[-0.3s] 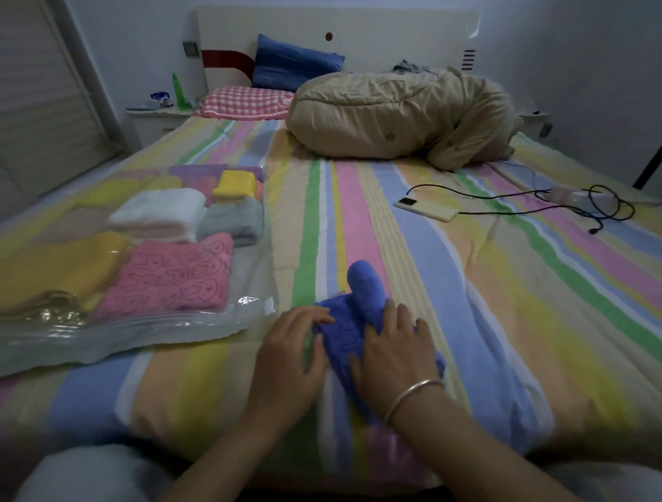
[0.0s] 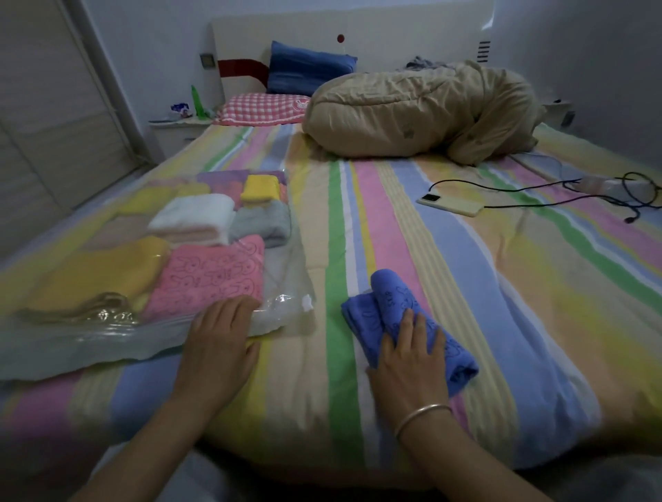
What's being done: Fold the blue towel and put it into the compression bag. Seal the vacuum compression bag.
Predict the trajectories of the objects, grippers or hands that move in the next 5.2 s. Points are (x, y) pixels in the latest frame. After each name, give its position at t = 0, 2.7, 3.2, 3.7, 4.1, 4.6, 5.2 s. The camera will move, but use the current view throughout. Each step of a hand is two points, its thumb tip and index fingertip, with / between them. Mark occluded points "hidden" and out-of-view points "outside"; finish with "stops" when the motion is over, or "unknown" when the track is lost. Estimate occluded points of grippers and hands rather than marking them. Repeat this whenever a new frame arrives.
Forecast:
blue towel: (403, 329) (254, 245) (269, 250) (277, 257) stops
clear vacuum compression bag: (181, 259) (207, 253) (216, 252) (219, 248) (220, 258) (224, 249) (233, 250)
white zipper slider clip: (307, 302) (307, 302) (307, 302) (307, 302) (346, 289) (387, 275) hidden
left hand: (254, 342)/(256, 309) (291, 294)/(286, 261) (281, 290)/(270, 277) (359, 299)/(370, 292) (319, 265)/(292, 244) (393, 275)/(392, 291) (387, 261)/(401, 280)

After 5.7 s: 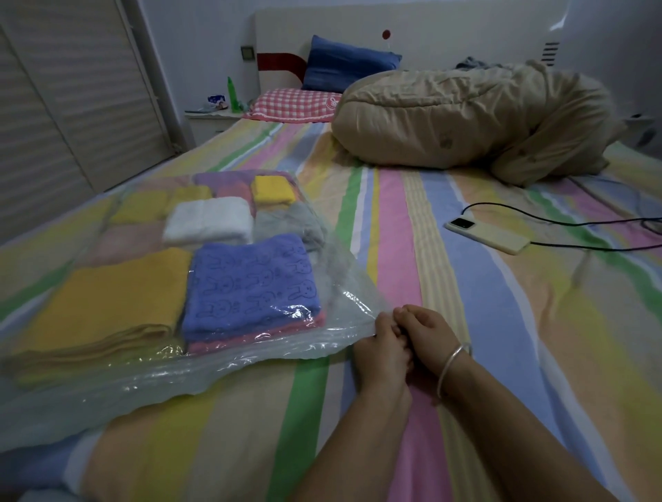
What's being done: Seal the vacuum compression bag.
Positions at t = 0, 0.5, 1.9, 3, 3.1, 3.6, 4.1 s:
clear vacuum compression bag: (189, 275) (183, 281) (178, 285) (166, 290) stops
left hand: (390, 317)/(398, 336) (313, 342)/(316, 357) (211, 365)/(208, 392) (97, 405)/(87, 441) (83, 412)/(67, 449) outside outside
right hand: (392, 310)/(398, 332) (398, 311)/(410, 333) (328, 335)/(325, 351) (157, 382)/(156, 414) (161, 380)/(162, 414) (155, 384)/(162, 418) (164, 382)/(167, 420)

